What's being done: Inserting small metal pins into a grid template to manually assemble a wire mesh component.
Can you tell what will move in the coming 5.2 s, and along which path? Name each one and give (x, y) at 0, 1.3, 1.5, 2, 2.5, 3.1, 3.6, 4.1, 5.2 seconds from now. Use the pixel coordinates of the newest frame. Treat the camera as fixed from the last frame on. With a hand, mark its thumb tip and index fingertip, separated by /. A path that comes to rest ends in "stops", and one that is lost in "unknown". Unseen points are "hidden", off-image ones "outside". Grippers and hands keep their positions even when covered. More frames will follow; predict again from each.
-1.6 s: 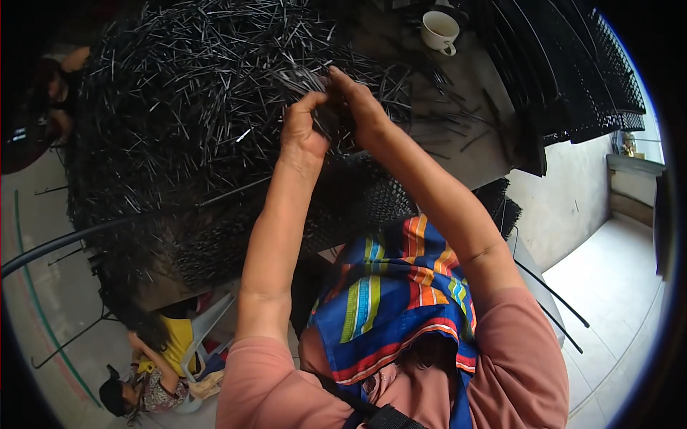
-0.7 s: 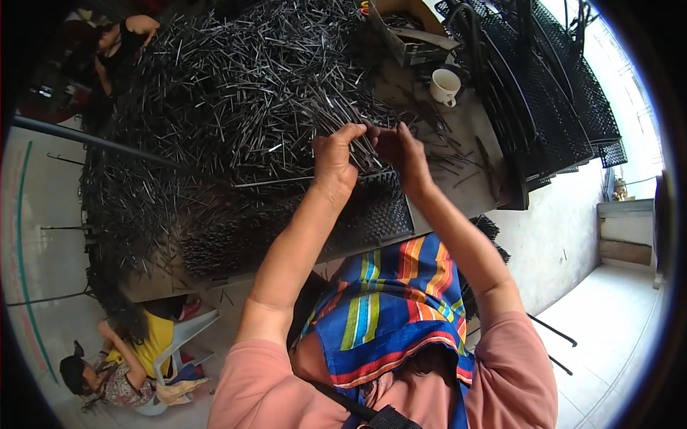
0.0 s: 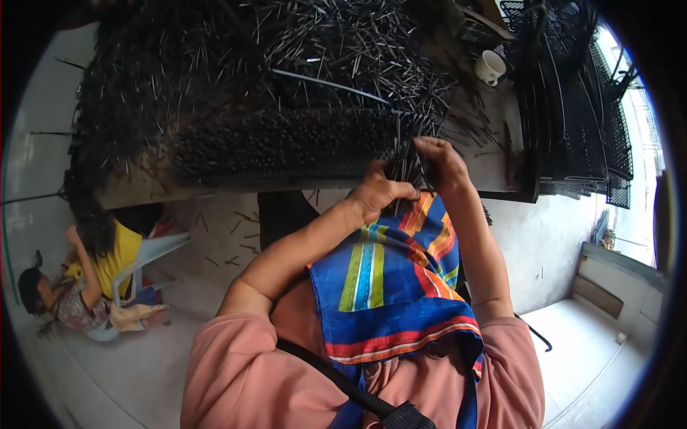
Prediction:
bundle of thin dark metal pins: (404, 166) (347, 187) (347, 191) (336, 204) (331, 203) (328, 200) stops
left hand: (414, 193)/(417, 182) (363, 196)/(362, 187) (362, 202)/(362, 191) (350, 211)/(351, 204) (346, 209)/(347, 204) (346, 205)/(346, 198) stops
right hand: (413, 136)/(407, 144) (370, 181)/(373, 186) (372, 179)/(374, 183) (375, 147)/(376, 143) (361, 149)/(362, 142) (356, 149)/(354, 142) (364, 150)/(362, 143) (365, 150)/(364, 144) (362, 153)/(359, 145)

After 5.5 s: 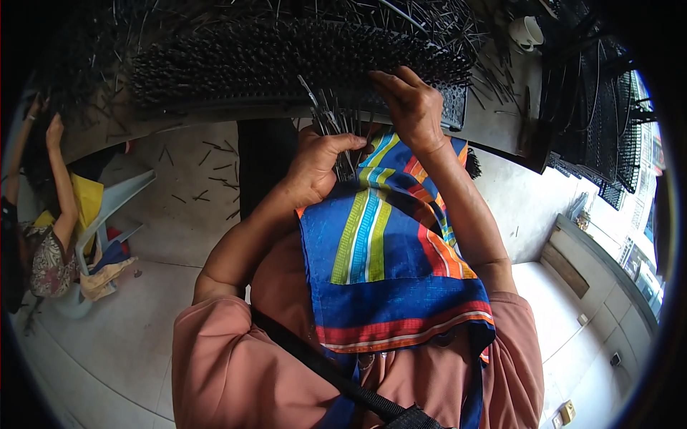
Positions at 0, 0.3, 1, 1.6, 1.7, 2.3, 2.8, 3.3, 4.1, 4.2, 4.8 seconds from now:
bundle of thin dark metal pins: (339, 130) (339, 129) (339, 130) (343, 130) (344, 131) (348, 128) (350, 127) (366, 124) (356, 131) (351, 129) (345, 138)
left hand: (361, 141)/(363, 127) (360, 140)/(361, 130) (360, 139)/(360, 131) (365, 139)/(365, 127) (366, 140)/(365, 130) (373, 137)/(372, 131) (375, 138)/(377, 127) (388, 137)/(392, 120) (378, 144)/(378, 136) (375, 143)/(375, 135) (363, 151)/(366, 144)
right hand: (385, 88)/(380, 75) (388, 93)/(389, 82) (394, 89)/(395, 82) (396, 101)/(396, 96) (415, 85)/(418, 80) (402, 79)/(401, 66) (405, 101)/(399, 78) (393, 102)/(391, 102) (423, 87)/(427, 83) (423, 87)/(426, 83) (404, 90)/(407, 83)

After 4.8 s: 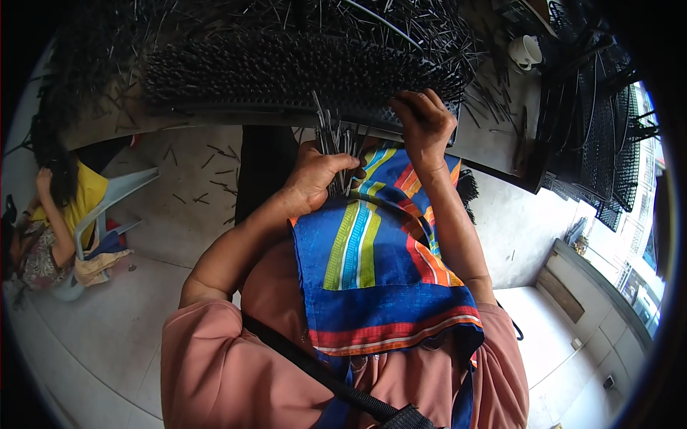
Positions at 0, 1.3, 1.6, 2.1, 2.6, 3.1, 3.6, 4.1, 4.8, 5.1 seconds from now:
bundle of thin dark metal pins: (338, 148) (342, 147) (327, 147) (330, 144) (318, 159) (306, 145) (311, 143) (309, 142) stops
left hand: (354, 161)/(357, 155) (359, 162)/(363, 146) (350, 162)/(351, 148) (349, 159)/(349, 148) (334, 178)/(335, 168) (324, 160)/(324, 149) (327, 157)/(327, 143) (323, 154)/(325, 139) stops
right hand: (397, 104)/(400, 97) (369, 132)/(376, 140) (373, 117)/(375, 121) (360, 123)/(364, 128) (366, 87)/(367, 82) (349, 86)/(351, 81) (346, 93)/(348, 85) (341, 88)/(339, 80) (346, 94)/(343, 85) (340, 95)/(341, 85)

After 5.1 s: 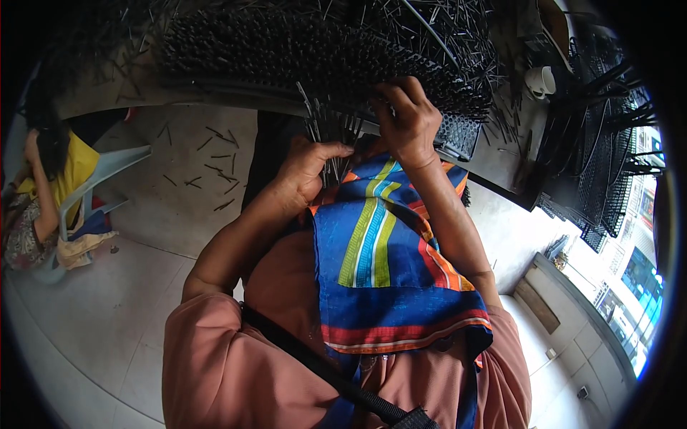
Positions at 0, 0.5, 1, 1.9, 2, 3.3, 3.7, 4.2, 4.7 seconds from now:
bundle of thin dark metal pins: (334, 136) (336, 137) (336, 136) (342, 137) (342, 137) (347, 142) (351, 140) stops
left hand: (350, 148)/(351, 133) (352, 150)/(353, 138) (353, 151)/(354, 138) (361, 146)/(363, 137) (362, 146)/(363, 137) (365, 153)/(366, 148) (374, 150)/(375, 143) (377, 150)/(378, 141) (373, 154)/(375, 145)
right hand: (378, 97)/(382, 88) (383, 99)/(382, 93) (392, 107)/(395, 101) (401, 104)/(405, 98) (399, 103)/(402, 96) (418, 112)/(423, 108) (408, 107)/(412, 99) (406, 120)/(409, 104) (429, 117)/(431, 113)

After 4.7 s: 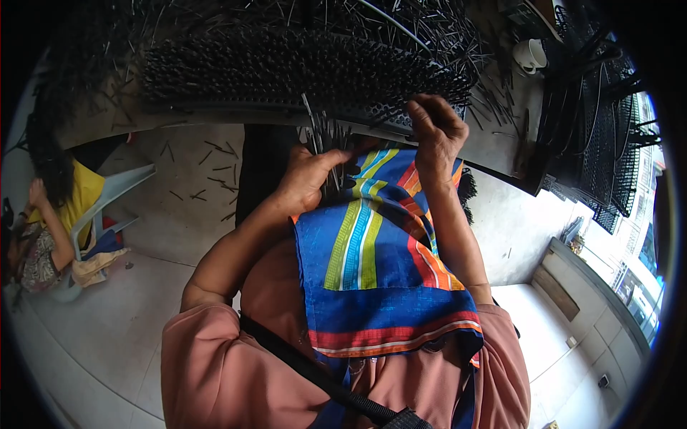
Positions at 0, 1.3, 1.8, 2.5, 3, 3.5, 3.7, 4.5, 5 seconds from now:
bundle of thin dark metal pins: (328, 145) (335, 143) (335, 143) (332, 148) (311, 143) (312, 142) (313, 143) (322, 148) (320, 145)
left hand: (350, 154)/(352, 144) (354, 153)/(356, 145) (355, 154)/(357, 143) (352, 157)/(355, 145) (331, 151)/(332, 145) (331, 150)/(335, 144) (331, 149)/(333, 140) (349, 156)/(351, 143) (337, 150)/(340, 144)
right hand: (403, 108)/(405, 103) (394, 106)/(394, 96) (394, 107)/(395, 99) (364, 140)/(365, 141) (364, 99)/(368, 91) (346, 97)/(348, 86) (351, 96)/(352, 87) (347, 132)/(348, 132) (384, 105)/(388, 100)

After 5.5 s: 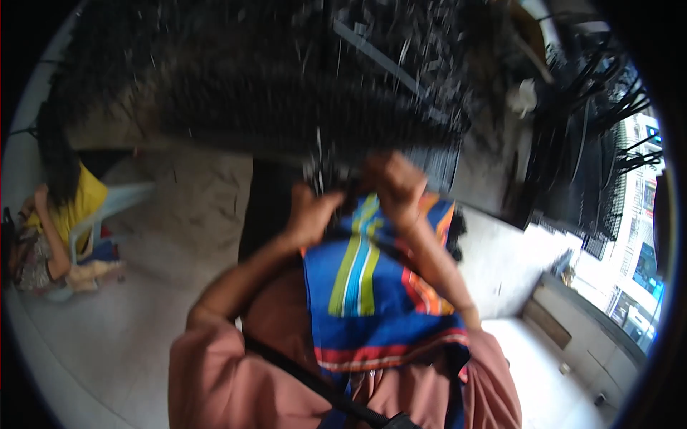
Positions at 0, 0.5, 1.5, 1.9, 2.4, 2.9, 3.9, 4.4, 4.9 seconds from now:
bundle of thin dark metal pins: (325, 179) (331, 188) (376, 214) (399, 195) stops
left hand: (342, 197)/(344, 189) (348, 200)/(350, 192) (380, 234)/(387, 221) (411, 211)/(415, 206) (417, 196)/(418, 192) (414, 200)/(418, 189) (415, 201)/(417, 198) (416, 201)/(418, 194) (411, 202)/(410, 195)
right hand: (373, 170)/(371, 164) (368, 165)/(371, 160) (422, 181)/(419, 180) (455, 157)/(460, 154) (439, 165)/(439, 156) (438, 184)/(438, 183) (445, 157)/(449, 153) (443, 159)/(447, 155) (459, 170)/(462, 168)

